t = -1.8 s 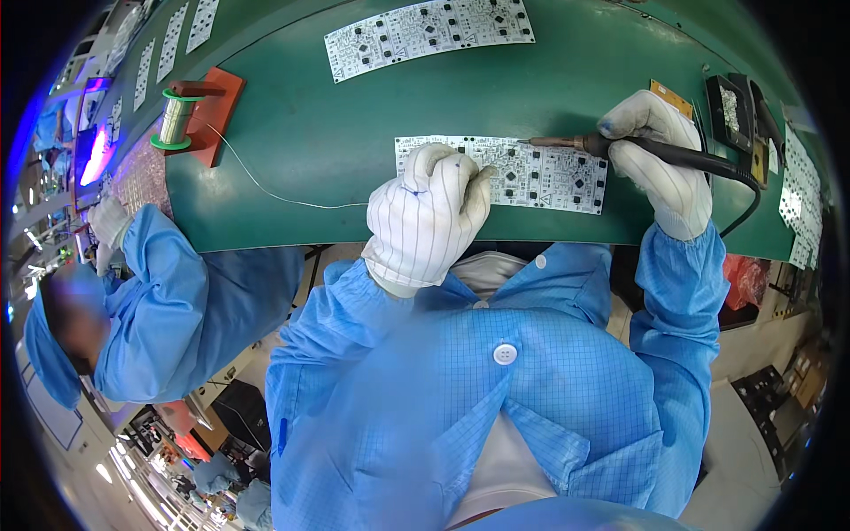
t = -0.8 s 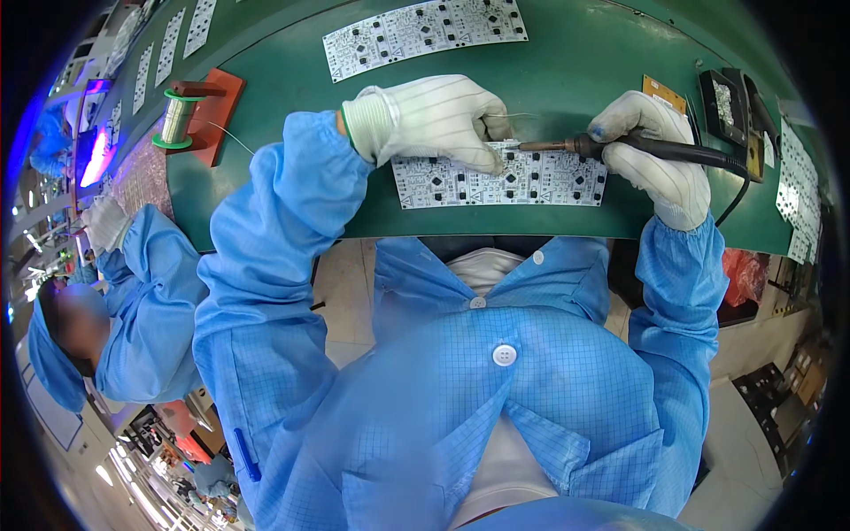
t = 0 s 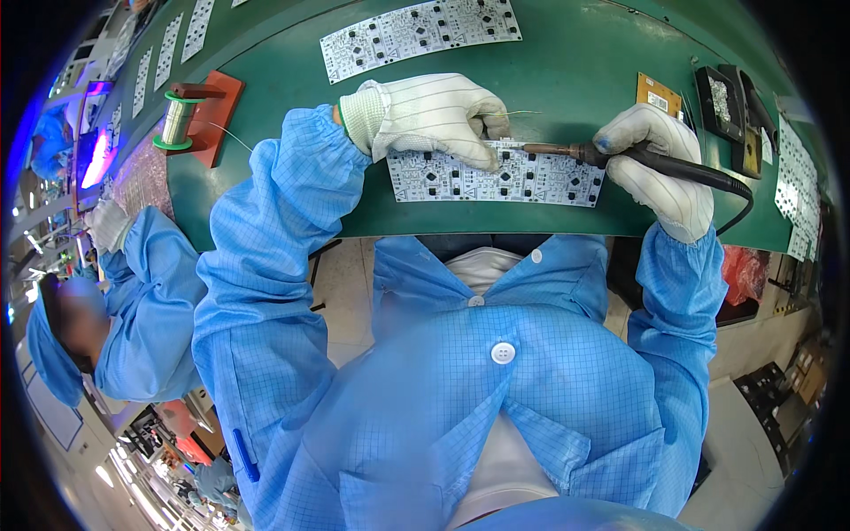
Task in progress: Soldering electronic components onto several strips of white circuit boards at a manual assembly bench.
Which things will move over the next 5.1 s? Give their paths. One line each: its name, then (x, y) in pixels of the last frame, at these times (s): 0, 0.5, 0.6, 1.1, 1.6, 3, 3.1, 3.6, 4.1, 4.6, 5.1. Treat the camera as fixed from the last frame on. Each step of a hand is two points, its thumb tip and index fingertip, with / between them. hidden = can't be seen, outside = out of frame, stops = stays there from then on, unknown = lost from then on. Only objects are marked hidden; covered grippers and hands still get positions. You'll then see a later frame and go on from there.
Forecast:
black-handled soldering iron: (624, 157) (724, 174) (751, 182) (659, 175) (632, 162) outside outside outside (784, 218) (659, 148) (664, 162)
thin solder wire: (236, 138) (237, 136) (238, 136) (237, 142) (241, 143) (258, 201) (253, 203) (240, 190) (242, 199) (305, 202) (328, 196)
white circuit board strip: (497, 173) (497, 173) (497, 173) (497, 173) (497, 173) (458, 120) (447, 108) (443, 75) (431, 56) stops
white circuit board strip: hidden hidden hidden hidden hidden hidden hidden hidden (671, 177) (481, 147) (481, 147)
left hand: (495, 173)/(490, 136) (488, 166)/(488, 132) (492, 165)/(493, 130) (500, 158)/(499, 130) (505, 166)/(501, 131) (463, 159)/(458, 125) (450, 143)/(443, 111) (447, 106)/(435, 80) (442, 91)/(426, 69) (495, 200)/(493, 188) (503, 205)/(503, 196)
right hand: (623, 171)/(613, 143) (731, 178)/(727, 160) (755, 192)/(757, 178) (664, 189)/(656, 164) (633, 172)/(622, 150) outside outside unknown

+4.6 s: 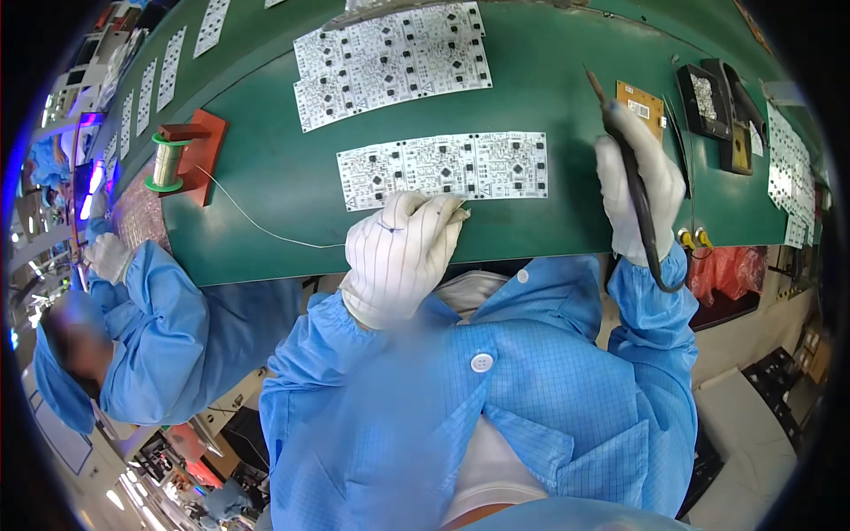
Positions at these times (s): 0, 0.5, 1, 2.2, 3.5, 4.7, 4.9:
black-handled soldering iron: (622, 143) (632, 157) (631, 163) (526, 192) (731, 170) (745, 188) (680, 223)
thin solder wire: (276, 236) (296, 229) (280, 239) (263, 254) (288, 234) (274, 240) (280, 247)
left hand: (458, 218)/(453, 207) (466, 222)/(464, 213) (438, 230)/(439, 222) (410, 222)/(404, 220) (452, 219)/(448, 210) (432, 218)/(429, 211) (442, 224)/(435, 222)
right hand: (613, 141)/(617, 108) (611, 156)/(640, 149) (618, 164)/(637, 156) (516, 207)/(514, 183) (718, 175)/(732, 173) (737, 171)/(747, 171) (674, 217)/(681, 209)

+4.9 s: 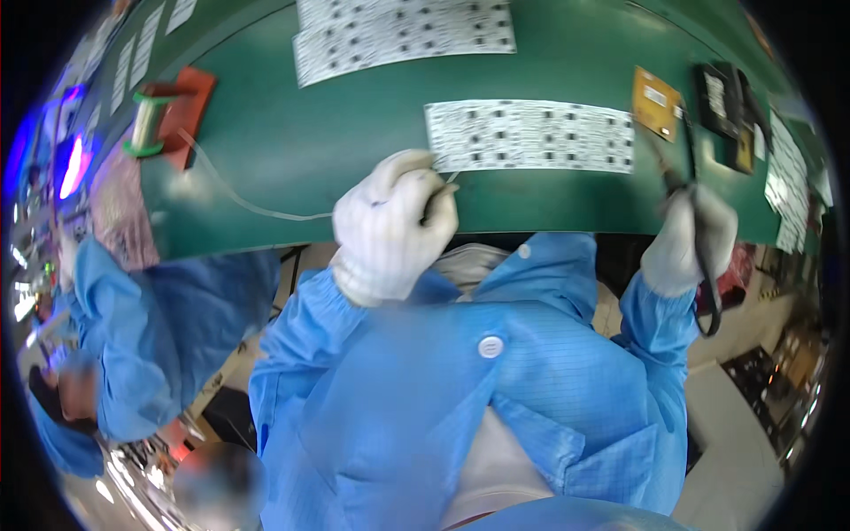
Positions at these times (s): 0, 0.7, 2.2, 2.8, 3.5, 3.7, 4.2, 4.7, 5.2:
black-handled soldering iron: (688, 206) (541, 231) (634, 197) (736, 163) (650, 127) (674, 134) (658, 139) (659, 135) (658, 132)
thin solder wire: (259, 210) (265, 210) (261, 211) (251, 211) (260, 195) (250, 187) (243, 192) (243, 207) (241, 201)
white circuit board strip: (534, 134) (534, 134) (534, 134) (534, 134) (536, 148) (531, 140) (538, 163) (561, 170) (580, 167)
left hand: (439, 187)/(433, 184) (446, 187)/(439, 178) (436, 182)/(430, 172) (415, 168)/(410, 165) (433, 170)/(404, 169) (410, 168)/(378, 167) (450, 226)/(373, 243) (514, 273)/(423, 302) (546, 285)/(484, 314)
right hand: (682, 199)/(690, 191) (530, 228)/(539, 215) (625, 192)/(642, 180) (728, 155)/(735, 151) (629, 131)/(634, 117) (637, 139)/(659, 119) (623, 145)/(644, 120) stops

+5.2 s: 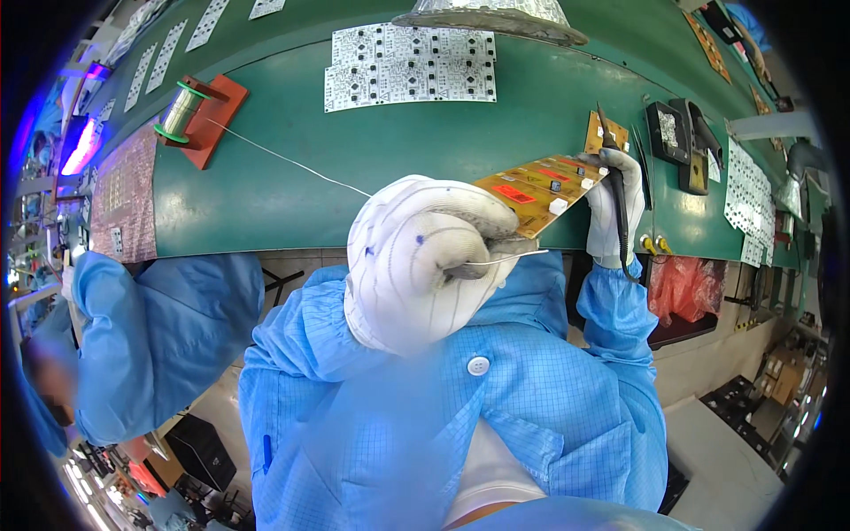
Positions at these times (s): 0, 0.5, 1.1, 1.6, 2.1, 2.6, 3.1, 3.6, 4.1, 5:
black-handled soldering iron: (612, 162) (618, 169) (615, 172) (553, 151) (546, 152) (566, 160) (553, 167) (552, 169) (560, 173) (721, 199)
thin solder wire: (299, 165) (288, 179) (266, 212) (278, 204) (279, 200) (234, 161) stops
white circuit board strip: (545, 187) (557, 191) (498, 186) (501, 188) (501, 188) (501, 188) (501, 188) (501, 188) (501, 188) (502, 165)
left hand: (519, 256)/(475, 257) (508, 250)/(479, 248) (428, 169)/(412, 169) (445, 182)/(430, 175) (448, 177)/(428, 169) (453, 181)/(440, 150) (452, 187)/(444, 162) (454, 186)/(446, 161) (454, 189)/(444, 162) (429, 163)/(426, 146)
right hand: (584, 172)/(601, 153) (595, 177)/(612, 159) (598, 169)/(603, 147) (543, 150)/(541, 139) (532, 156)/(531, 145) (555, 169)/(552, 149) (545, 180)/(539, 159) (539, 184)/(537, 165) (554, 189)/(548, 167) (724, 199)/(725, 191)

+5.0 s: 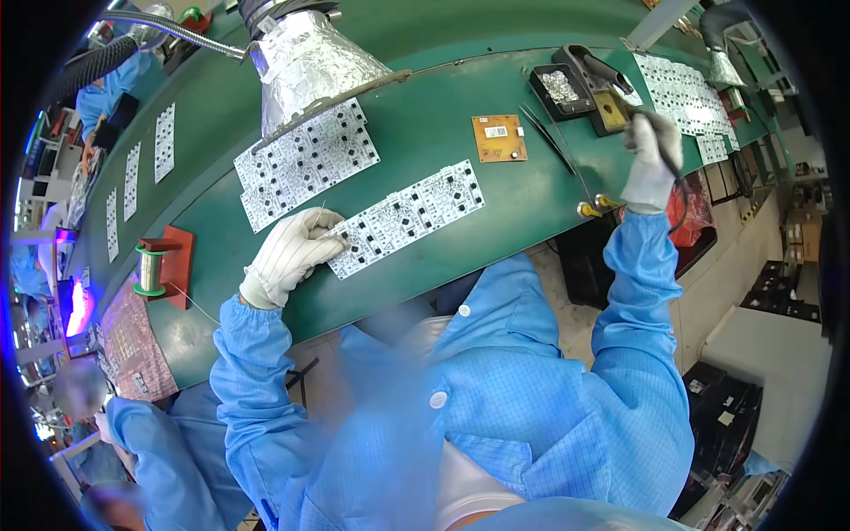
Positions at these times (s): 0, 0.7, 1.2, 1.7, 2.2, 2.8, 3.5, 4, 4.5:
black-handled soldering iron: (643, 122) (605, 76) (594, 69) stops
thin solder wire: (199, 307) (208, 321) (205, 329) (228, 331) (234, 320) (221, 334) (245, 338) (203, 308) (246, 307)
white circuit board strip: (405, 216) (384, 221) (363, 230) (370, 221) (374, 223) (412, 260) (331, 302) (292, 283) (319, 258)
small brown and white circuit board: (499, 138) (499, 138) (492, 129) (416, 322) (429, 280) (496, 104) stops
small white circuit board: hidden hidden hidden hidden hidden hidden (391, 260) (397, 249) (410, 239)
left hand: (344, 245)/(342, 228) (317, 264)/(322, 251) (295, 285)/(310, 269) (318, 264)/(340, 271) (354, 310)/(355, 265) (344, 339)/(349, 318) (363, 279)/(340, 252) (360, 299)/(319, 259) (376, 279)/(356, 243)
right hand: (643, 121)/(641, 113) (610, 102)/(602, 102) (496, 141)/(496, 121) (441, 313)/(420, 312) (462, 262)/(439, 256) (499, 168)/(490, 148) (420, 246)/(403, 236) (407, 254)/(404, 233) (439, 217)/(430, 186)

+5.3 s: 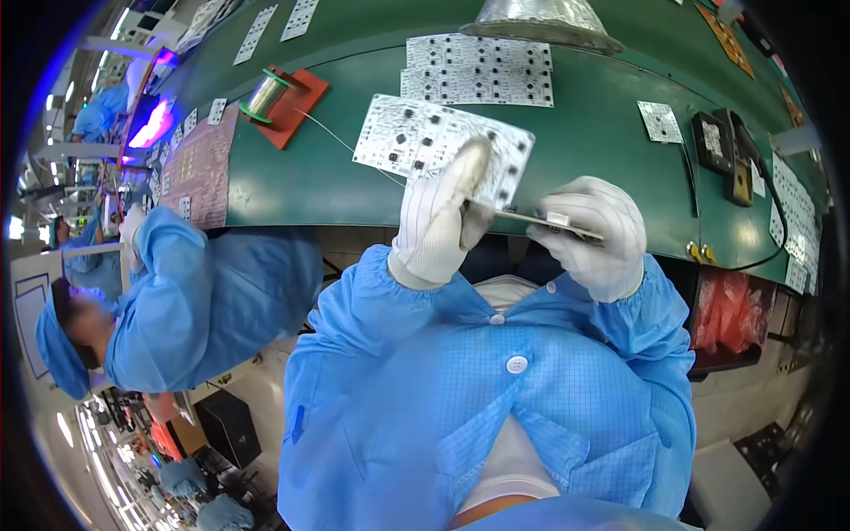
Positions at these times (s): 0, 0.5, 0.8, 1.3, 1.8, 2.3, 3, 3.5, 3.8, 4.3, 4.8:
thin solder wire: (340, 141) (359, 165) (339, 166) (364, 159) (333, 152) (335, 152) (356, 154) (349, 165) (347, 164) (362, 112) (338, 141)
white circuit board strip: (442, 146) (470, 165) (456, 137) (500, 141) (450, 159) (445, 146) (478, 166) (491, 178) (497, 186) (384, 16) (361, 26)
small white circuit board: (547, 223) (659, 96) (591, 1) (591, 1) (591, 1) (591, 1) (591, 1) (591, 1) (591, 1) hidden hidden
small white circuit board: hidden hidden hidden hidden (540, 170) (538, 180) (554, 198) (613, 136) (598, 157) (583, 2) outside
left hand: (479, 202)/(473, 143) (507, 188)/(514, 171) (484, 183)/(491, 142) (535, 176)/(542, 146) (466, 161)/(461, 150) (457, 159)/(453, 138) (482, 204)/(480, 142) (484, 208)/(499, 164) (489, 207)/(499, 183) (369, 29)/(371, 17) (358, 30)/(355, 31)
right hand: (555, 215)/(558, 195) (660, 104)/(658, 97) (651, 2)/(675, 19) (536, 167)/(529, 163) (543, 186)/(547, 166) (553, 192)/(548, 178) (586, 188)/(584, 160) (618, 138)/(620, 118) (615, 167)/(614, 155) (592, 16)/(590, 18) (674, 65)/(678, 61)

